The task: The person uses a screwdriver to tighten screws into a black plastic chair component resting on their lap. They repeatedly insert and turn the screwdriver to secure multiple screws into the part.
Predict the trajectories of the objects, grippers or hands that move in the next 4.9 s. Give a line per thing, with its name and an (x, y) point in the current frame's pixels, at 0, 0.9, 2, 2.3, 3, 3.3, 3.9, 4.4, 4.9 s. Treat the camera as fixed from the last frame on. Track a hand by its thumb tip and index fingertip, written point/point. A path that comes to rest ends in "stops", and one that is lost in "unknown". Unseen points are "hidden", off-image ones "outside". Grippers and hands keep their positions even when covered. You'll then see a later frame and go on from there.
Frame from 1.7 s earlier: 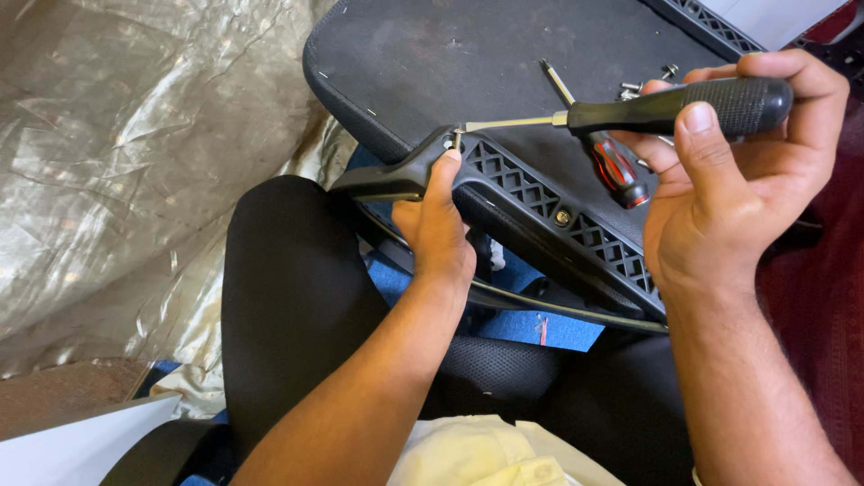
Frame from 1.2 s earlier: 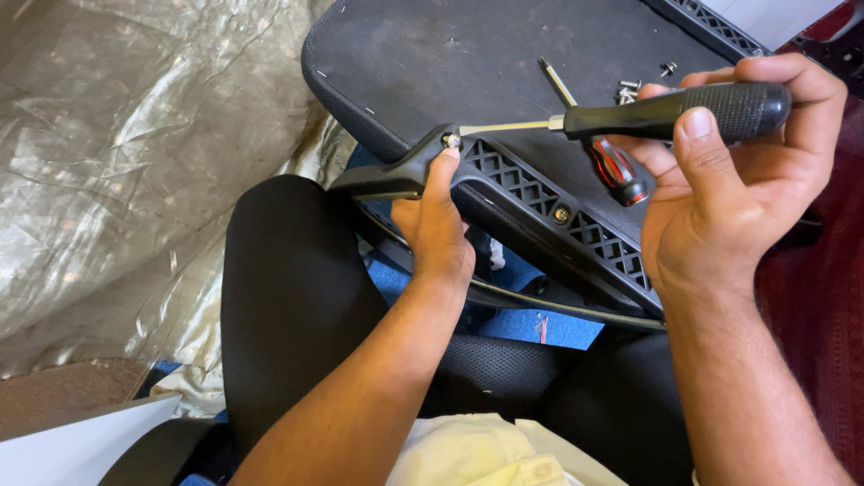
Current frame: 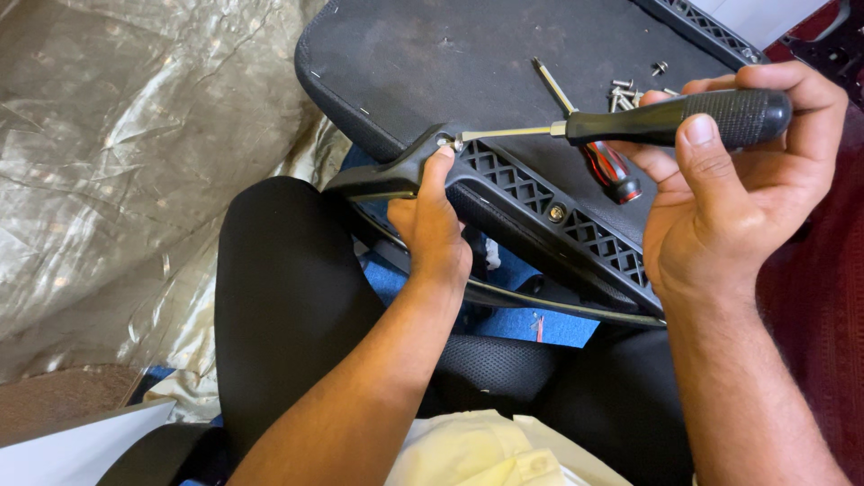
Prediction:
black-handled screwdriver: (633, 124) (609, 117) (594, 71) (575, 74) (535, 42) (523, 28) (511, 21) (536, 17) (511, 49)
left hand: (444, 152)/(441, 149) (445, 146)/(441, 147) (441, 144)/(431, 143) (442, 143)/(434, 142) (440, 150)/(436, 147) (444, 149)/(444, 150) (447, 142)/(445, 160) (451, 146)/(441, 157) (444, 148)/(434, 168)
right hand: (686, 125)/(753, 88) (652, 111)/(717, 80) (622, 93)/outside (591, 93)/(658, 8) (513, 22)/outside (542, 7)/outside outside outside (475, 12)/outside

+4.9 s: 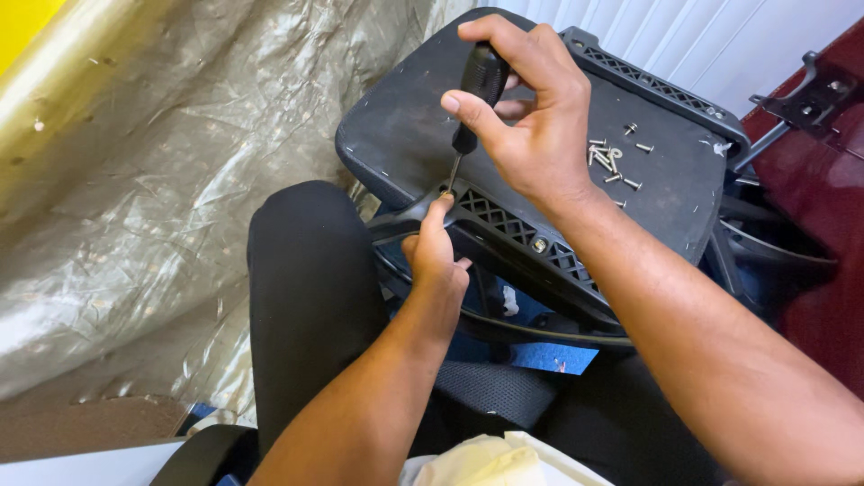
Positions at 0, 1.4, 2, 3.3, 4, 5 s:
black-handled screwdriver: (473, 119) (458, 97) (461, 93) (472, 95) (464, 96) (455, 92)
right hand: (447, 97)/(473, 39) (436, 70)/(460, 44) (462, 79)/(472, 23) (482, 79)/(480, 5) (469, 50)/(468, 4) (452, 83)/(447, 4)

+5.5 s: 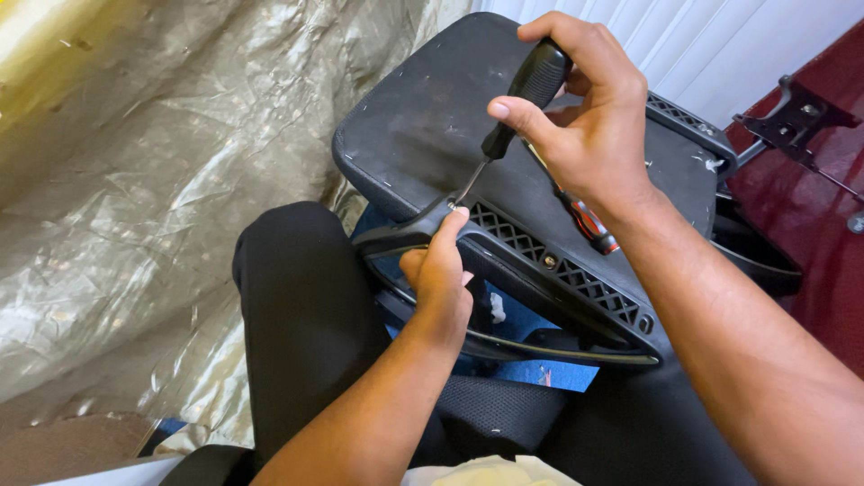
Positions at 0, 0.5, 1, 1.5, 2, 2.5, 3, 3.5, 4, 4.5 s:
black-handled screwdriver: (512, 121) (498, 124) (507, 114) (508, 123) (504, 119) (495, 119) (501, 118) (498, 124) (506, 118) (496, 113)
left hand: (461, 211)/(453, 219) (461, 213)/(451, 220) (460, 215)/(450, 212) (454, 217)/(453, 220) (456, 215)/(454, 219) (458, 217)/(455, 224) (470, 239)/(467, 264) (479, 199)/(480, 194) (472, 215)/(476, 200) (467, 218)/(480, 201)
right hand: (489, 99)/(523, 39) (480, 109)/(498, 49) (521, 96)/(527, 32) (484, 109)/(522, 50) (495, 118)/(513, 31) (470, 107)/(498, 41) (498, 105)/(497, 25) (488, 125)/(489, 73) (498, 128)/(485, 68) (456, 135)/(465, 67)

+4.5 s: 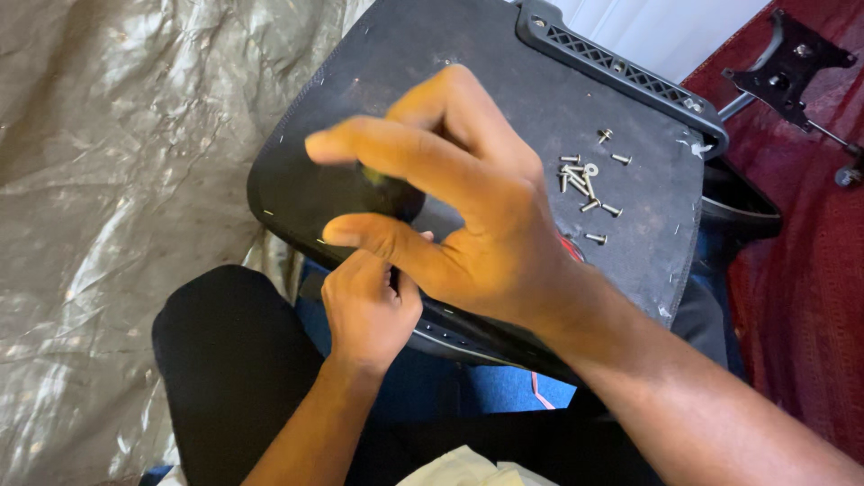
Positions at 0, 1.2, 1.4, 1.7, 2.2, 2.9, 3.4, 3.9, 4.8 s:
black-handled screwdriver: (391, 194) (448, 193) (465, 197) (441, 209) (436, 216) (425, 231) (439, 201) (440, 201) (463, 184)
right hand: (339, 230)/(323, 139) (412, 192)/(440, 116) (441, 168)/(475, 89) (414, 202)/(439, 111) (442, 212)/(436, 112) (432, 225)/(399, 153) (406, 195)/(413, 111) (405, 207)/(420, 111) (452, 168)/(466, 97)

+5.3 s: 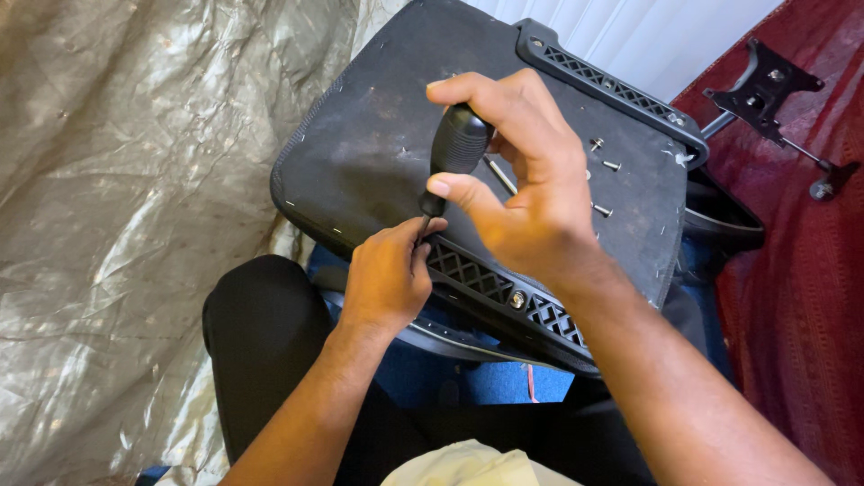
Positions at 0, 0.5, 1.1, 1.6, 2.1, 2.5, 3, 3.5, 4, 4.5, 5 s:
black-handled screwdriver: (448, 167) (445, 168) (429, 181) (434, 169) (462, 176) (436, 181) (458, 171) (456, 164) (455, 168) (465, 169) (468, 169)
left hand: (423, 246)/(440, 222) (420, 247)/(438, 224) (420, 246)/(440, 220) (417, 250)/(438, 221) (418, 253)/(434, 231) (421, 250)/(435, 219) (422, 243)/(430, 220) (429, 247)/(429, 206) (429, 244)/(430, 209) (420, 252)/(428, 211) (417, 256)/(424, 205)
right hand: (435, 181)/(443, 102) (436, 184)/(431, 95) (423, 190)/(405, 123) (437, 151)/(417, 95) (429, 151)/(451, 104) (412, 195)/(406, 115) (449, 171)/(461, 93) (427, 152)/(445, 88) (427, 155)/(450, 101) (472, 169)/(485, 60) (468, 167)/(485, 63)

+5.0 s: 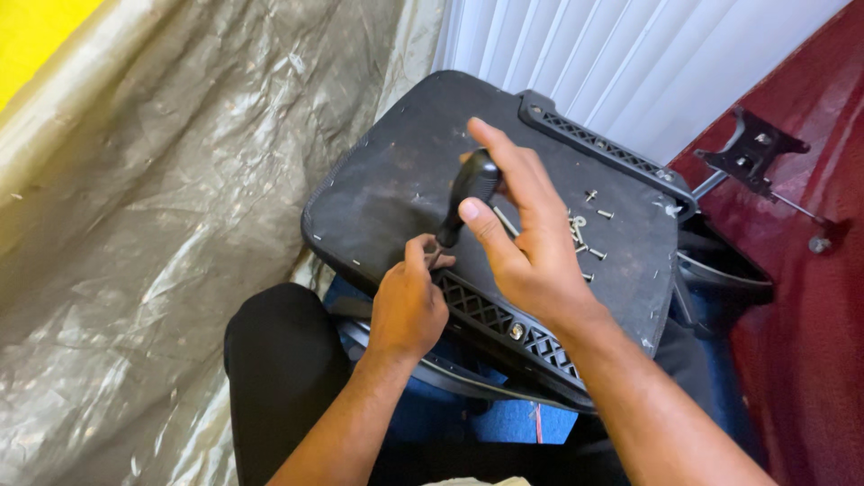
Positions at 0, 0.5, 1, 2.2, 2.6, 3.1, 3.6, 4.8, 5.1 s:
black-handled screwdriver: (463, 204) (449, 217) (459, 210) (456, 205) (462, 205) (455, 212) (446, 214) (437, 211) (448, 210)
left hand: (423, 282)/(430, 236) (426, 282)/(433, 238) (423, 279)/(425, 238) (444, 285)/(423, 242) (450, 281)/(419, 233) (451, 279)/(424, 238) (432, 271)/(436, 252) stops
right hand: (464, 203)/(476, 121) (438, 219)/(451, 153) (453, 213)/(476, 134) (445, 203)/(460, 157) (478, 192)/(477, 132) (431, 216)/(448, 169) (446, 214)/(442, 165) (442, 221)/(425, 157) (437, 206)/(445, 153)

